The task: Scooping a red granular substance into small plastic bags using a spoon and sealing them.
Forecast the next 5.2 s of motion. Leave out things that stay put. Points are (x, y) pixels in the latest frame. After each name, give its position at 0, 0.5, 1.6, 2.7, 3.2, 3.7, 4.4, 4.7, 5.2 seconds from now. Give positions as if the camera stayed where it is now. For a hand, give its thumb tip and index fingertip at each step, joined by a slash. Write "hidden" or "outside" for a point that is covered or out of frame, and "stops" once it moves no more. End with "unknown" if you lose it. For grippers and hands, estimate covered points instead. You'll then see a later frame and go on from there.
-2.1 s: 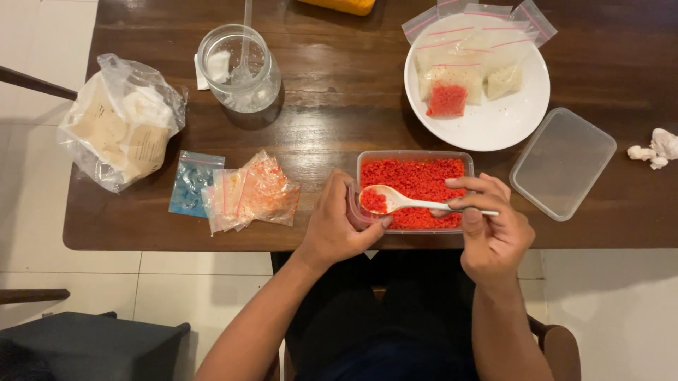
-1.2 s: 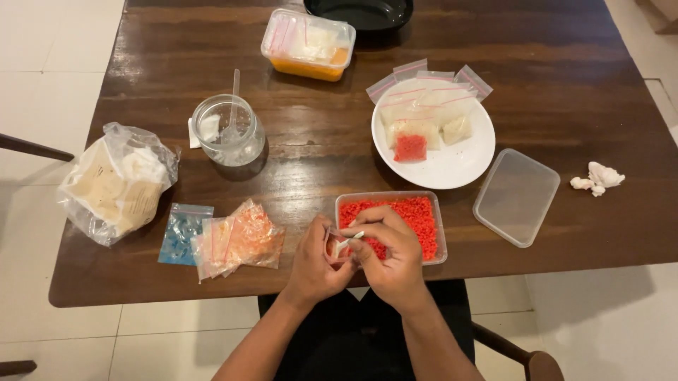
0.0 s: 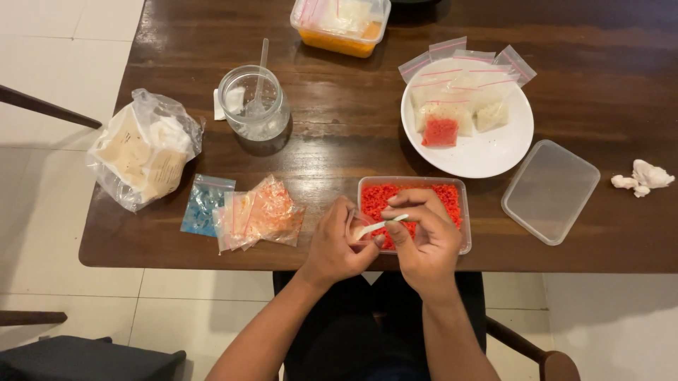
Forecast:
white plastic spoon: (375, 225) (377, 224) (428, 218) (425, 205) (419, 215) (373, 229) (374, 223) (379, 223) (468, 223)
small clear zip bag with red granules: (359, 229) (358, 227) (348, 226) (348, 225) (357, 228) (358, 229) (356, 232) (357, 231) (341, 224)
left hand: (385, 241)/(357, 222) (384, 240)/(358, 222) (376, 231)/(351, 218) (386, 244)/(347, 217) (386, 240)/(356, 223) (388, 241)/(359, 224) (383, 239)/(360, 223) (382, 238)/(360, 222) (371, 231)/(350, 222)
right hand: (388, 221)/(382, 212) (392, 218)/(386, 212) (468, 201)/(464, 203) (469, 199)/(466, 196) (459, 210)/(457, 207) (380, 227)/(378, 224) (388, 216)/(378, 212) (401, 216)/(389, 211) (528, 216)/(504, 218)

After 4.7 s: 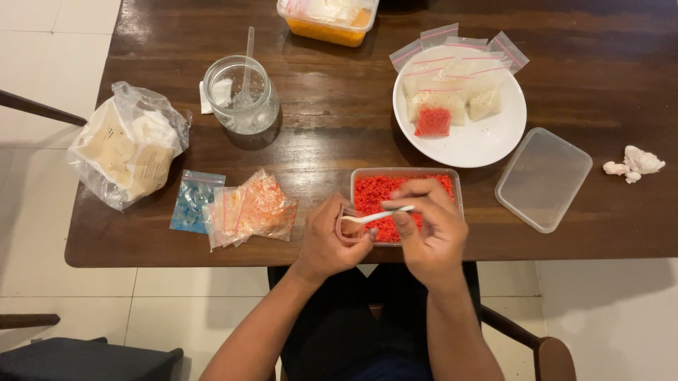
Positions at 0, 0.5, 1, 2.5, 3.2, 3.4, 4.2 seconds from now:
white plastic spoon: (373, 217) (463, 215) (470, 215) (430, 223) (410, 204) (386, 219) (442, 195)
small clear zip bag with red granules: (351, 225) (335, 218) (328, 216) (337, 214) (350, 218) (350, 220) (345, 222)
left hand: (377, 232)/(354, 216) (366, 225)/(344, 216) (353, 213)/(333, 209) (365, 213)/(339, 209) (373, 224)/(343, 214) stops
right hand: (395, 210)/(383, 204) (523, 206)/(499, 209) (515, 216)/(508, 215) (472, 225)/(449, 228) (463, 206)/(447, 205) (422, 232)/(402, 231) (486, 197)/(462, 200)

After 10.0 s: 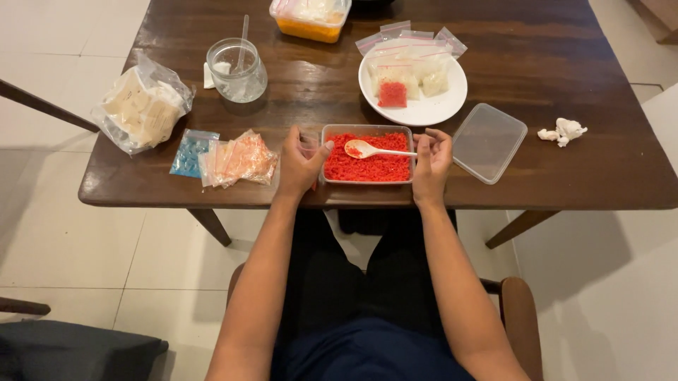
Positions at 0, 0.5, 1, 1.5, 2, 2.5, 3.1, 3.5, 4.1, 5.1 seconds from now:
small clear zip bag with red granules: (308, 151) (310, 150) (310, 150) (307, 157) (306, 155) (306, 155) (309, 152) (311, 149) (309, 149) (295, 122)
left hand: (331, 146)/(310, 145) (334, 144)/(312, 144) (333, 143)/(311, 146) (331, 151)/(311, 151) (329, 146)/(309, 150) (330, 146)/(310, 149) (332, 144)/(312, 146) (336, 146)/(314, 146) (333, 146)/(312, 147) (317, 123)/(297, 123)
right hand: (424, 138)/(426, 133) (419, 137)/(421, 131) (424, 139)/(425, 134) (420, 143)/(424, 135) (417, 143)/(426, 134) (416, 142)/(424, 135) (416, 141)/(425, 133) (413, 140)/(423, 133) (410, 144)/(424, 135) (410, 149)/(419, 137)

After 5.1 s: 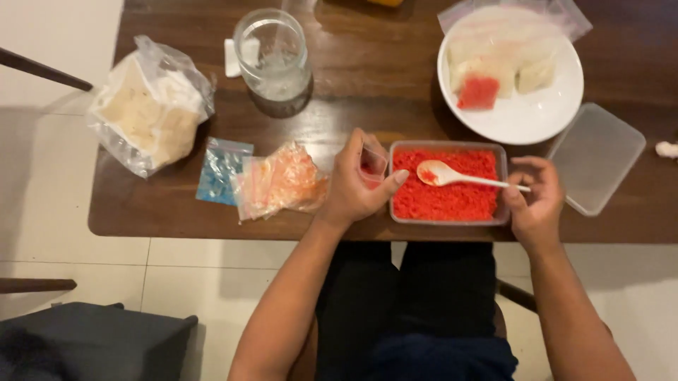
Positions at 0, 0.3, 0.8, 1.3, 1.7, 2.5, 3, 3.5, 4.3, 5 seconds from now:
white plastic spoon: (466, 178) (471, 176) (478, 178) (466, 176) (465, 175) (472, 187) (470, 182) (459, 200) (490, 200) (479, 228)
small clear zip bag with red granules: (372, 164) (382, 175) (380, 177) (381, 178) (385, 182) (387, 213) (384, 209) (385, 215) (393, 211) (399, 217)
left hand: (406, 171)/(373, 163) (413, 178)/(387, 168) (398, 168)/(371, 164) (416, 181)/(385, 168) (414, 185)/(385, 175) (418, 213)/(388, 200) (417, 213)/(389, 197) (419, 218)/(388, 203) (429, 215)/(394, 197) (437, 227)/(397, 206)
right hand: (508, 186)/(517, 163) (518, 186)/(523, 159) (503, 185)/(515, 161) (506, 180)/(517, 157) (510, 178)/(519, 160) (510, 191)/(517, 177) (520, 187)/(517, 172) (500, 206)/(499, 198) (526, 206)/(524, 203) (516, 230)/(501, 226)

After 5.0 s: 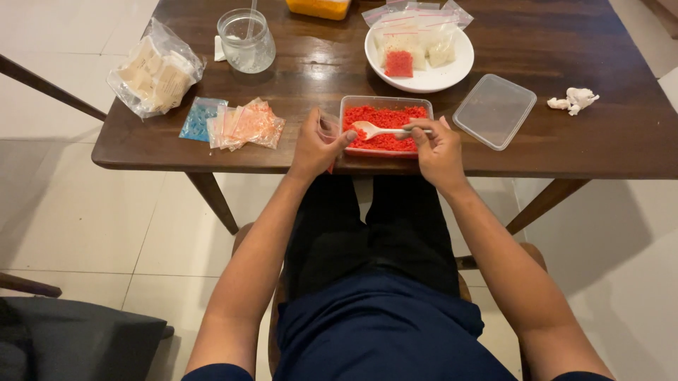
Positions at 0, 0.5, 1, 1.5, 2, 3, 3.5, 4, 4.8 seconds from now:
white plastic spoon: (387, 131) (385, 132) (387, 133) (407, 114) (428, 134) (417, 161) (415, 159) (420, 152) (451, 111)
small clear zip bag with red granules: (329, 133) (330, 133) (330, 133) (340, 132) (377, 145) (384, 180) (381, 179) (380, 176) (322, 139)
left hand: (356, 135)/(330, 130) (357, 138)/(330, 132) (355, 137)/(327, 131) (366, 144)/(333, 131) (407, 165)/(371, 136) (414, 196)/(397, 178) (409, 193)/(392, 174) (406, 190)/(384, 174) (353, 137)/(327, 137)
right hand: (412, 127)/(403, 129) (414, 129)/(401, 130) (413, 128)/(401, 129) (449, 111)/(431, 111) (470, 119)/(455, 126) (434, 144)/(427, 140) (436, 139)/(428, 139) (451, 126)/(442, 127) (461, 104)/(463, 105)

